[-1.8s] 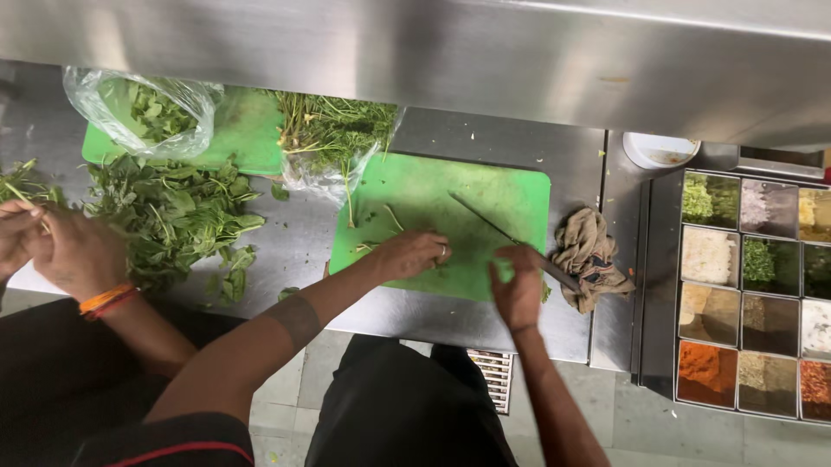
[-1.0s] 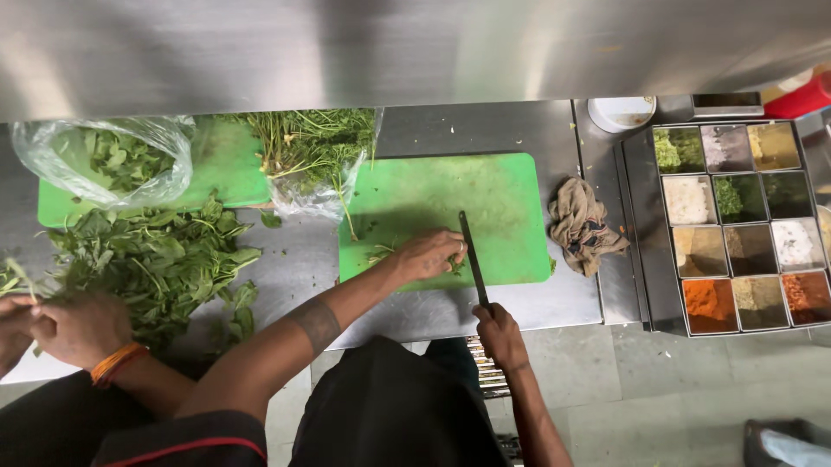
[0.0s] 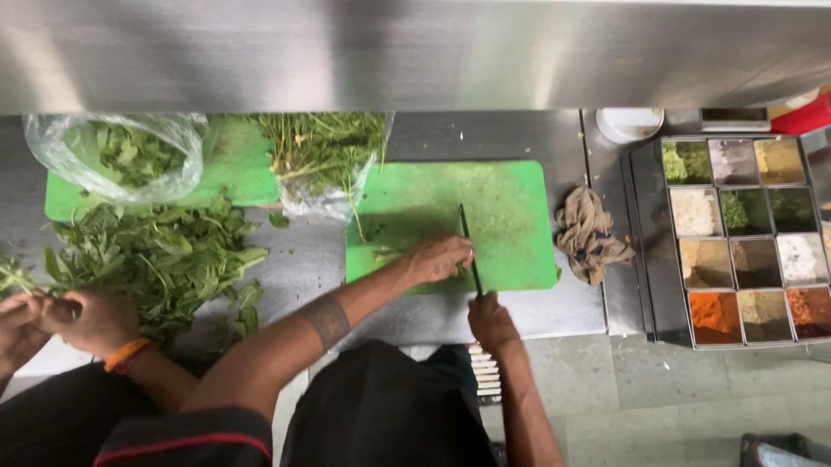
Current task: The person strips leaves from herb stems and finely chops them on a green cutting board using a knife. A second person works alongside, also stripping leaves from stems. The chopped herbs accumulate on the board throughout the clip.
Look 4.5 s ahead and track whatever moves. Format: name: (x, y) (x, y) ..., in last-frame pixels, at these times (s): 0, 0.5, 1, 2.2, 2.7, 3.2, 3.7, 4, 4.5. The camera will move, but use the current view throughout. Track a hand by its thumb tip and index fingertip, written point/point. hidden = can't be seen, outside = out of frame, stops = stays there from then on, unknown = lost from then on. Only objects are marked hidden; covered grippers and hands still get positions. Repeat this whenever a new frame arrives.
long dark-handled knife: (475, 272) (469, 287) (476, 282) (476, 286) (470, 273) (462, 279) (472, 291) (468, 287) (472, 279)
right hand: (470, 313)/(479, 313) (473, 316)/(497, 309) (469, 326)/(485, 318) (463, 324)/(475, 320) (464, 313)/(480, 315) (459, 310)/(477, 307) (458, 329)/(467, 325) (457, 319)/(470, 319) (463, 323)/(478, 318)

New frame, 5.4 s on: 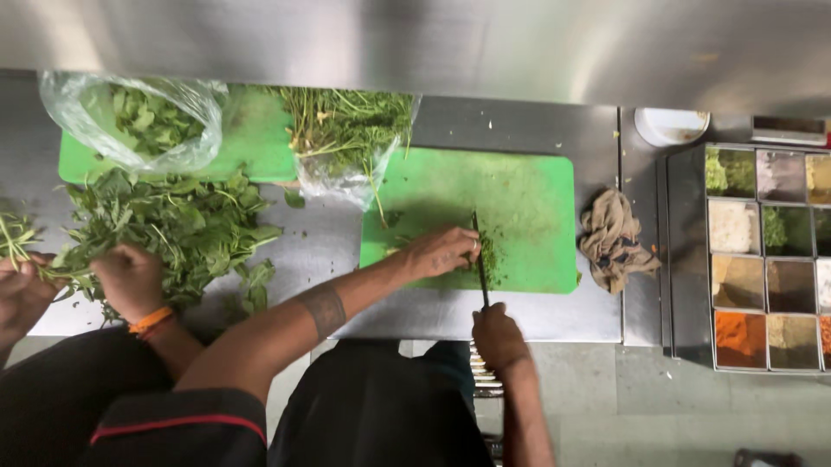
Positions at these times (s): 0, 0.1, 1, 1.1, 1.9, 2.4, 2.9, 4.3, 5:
long dark-handled knife: (483, 280) (472, 275) (499, 237) (499, 239) (482, 282) (479, 273) (471, 274) (470, 276) (479, 276)
right hand: (467, 315)/(487, 310) (468, 304)/(488, 302) (474, 264)/(472, 270) (477, 270)/(475, 273) (472, 329)/(476, 322) (472, 311)/(488, 312) (471, 309)/(491, 307) (470, 306)/(497, 300) (467, 314)/(486, 310)

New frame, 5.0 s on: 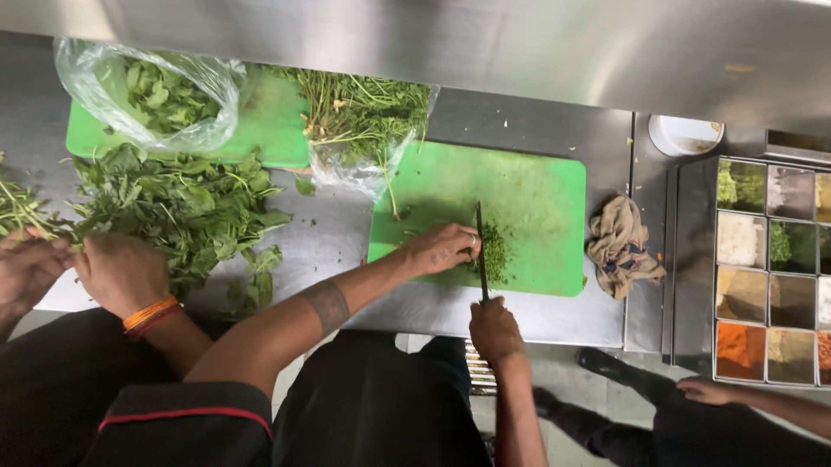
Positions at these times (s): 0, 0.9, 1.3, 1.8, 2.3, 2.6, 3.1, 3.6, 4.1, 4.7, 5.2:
long dark-handled knife: (483, 274) (481, 270) (498, 230) (497, 232) (502, 236) (506, 230) (504, 235) (488, 225) stops
small bunch of green herb stems: (443, 248) (442, 251) (446, 253) (444, 254) (456, 252) (458, 251) (462, 254) stops
right hand: (469, 311)/(488, 308) (472, 302)/(487, 311) (475, 267)/(484, 275) (469, 268)/(467, 282) (474, 276)/(475, 269) (478, 271)/(479, 267) (480, 276)/(481, 270) (475, 266)/(485, 270) (474, 265)/(486, 273) (474, 267)/(480, 265) (475, 265)/(484, 265)

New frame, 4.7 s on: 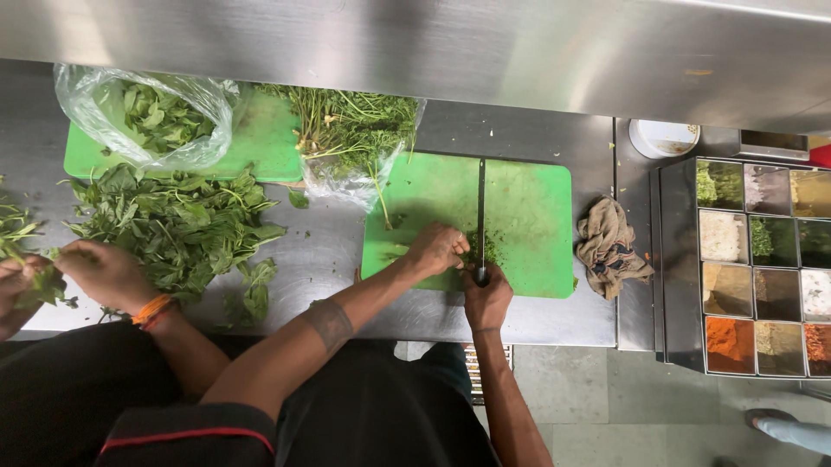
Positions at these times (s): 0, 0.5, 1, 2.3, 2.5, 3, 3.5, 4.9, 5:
long dark-handled knife: (480, 228) (480, 229) (479, 233) (468, 283) (477, 284) (472, 274) (465, 278) (478, 277) (483, 276)
left hand: (460, 264)/(466, 248) (463, 265)/(462, 255) (461, 264)/(461, 263) (459, 265)/(458, 263) (463, 263)/(460, 261) (458, 264)/(456, 264) (461, 263)/(457, 261) (458, 260)/(458, 252) (456, 257)/(456, 245)
right hand: (465, 271)/(472, 270) (467, 270)/(476, 269) (471, 274)/(485, 276) (472, 312)/(494, 311) (465, 319)/(481, 324) (464, 310)/(479, 313) (464, 309)/(479, 308) (469, 303)/(474, 314) (470, 302)/(477, 315)

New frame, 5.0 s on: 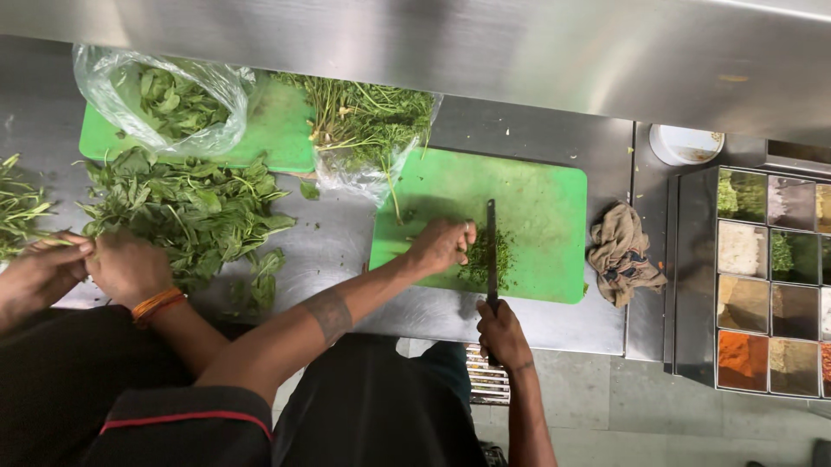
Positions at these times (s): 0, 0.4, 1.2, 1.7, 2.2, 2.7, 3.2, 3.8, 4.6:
long dark-handled knife: (492, 278) (482, 273) (489, 243) (486, 225) (487, 224) (485, 224) (478, 285) (473, 281) (470, 282)
left hand: (466, 257)/(467, 245) (466, 258)/(467, 250) (463, 263)/(466, 261) stops
right hand: (478, 303)/(485, 317) (471, 303)/(477, 316) (469, 284)/(481, 287) (469, 267)/(479, 275) (469, 265)/(472, 273) (470, 261)/(474, 274) (473, 322)/(488, 328) (471, 318)/(496, 315) (467, 314)/(487, 312)

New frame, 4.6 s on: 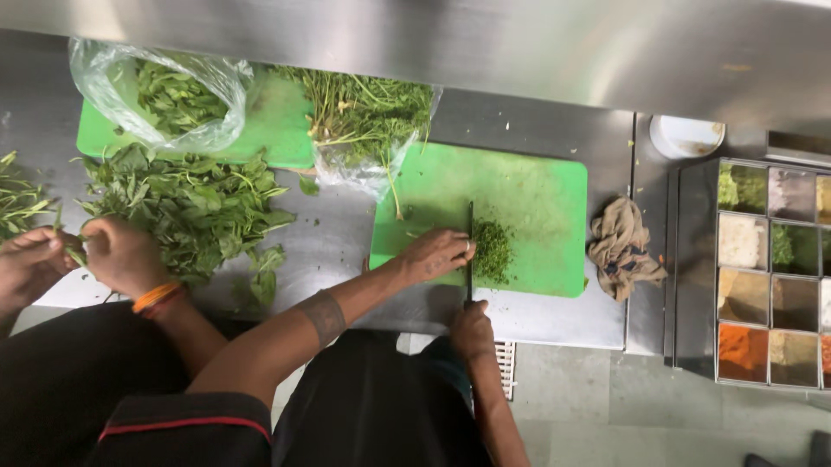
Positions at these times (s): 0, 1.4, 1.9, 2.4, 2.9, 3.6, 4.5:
long dark-handled knife: (470, 276) (469, 278) (471, 275) (477, 268) (469, 276) (466, 271) (521, 219)
small bunch of green herb stems: (460, 257) (456, 258) (456, 255) (452, 256) (449, 256) (433, 242) (400, 262)
left hand: (467, 263)/(466, 255) (461, 261)/(459, 258) (461, 258)/(458, 255) (459, 267)/(457, 256) (453, 254)/(448, 253) (435, 253)/(439, 241) (393, 234)/(393, 231)
right hand: (468, 308)/(487, 306) (461, 310)/(488, 304) (459, 311)/(481, 308) (474, 298)/(486, 299) (461, 311)/(473, 316) (456, 303)/(479, 300) (526, 262)/(542, 245)

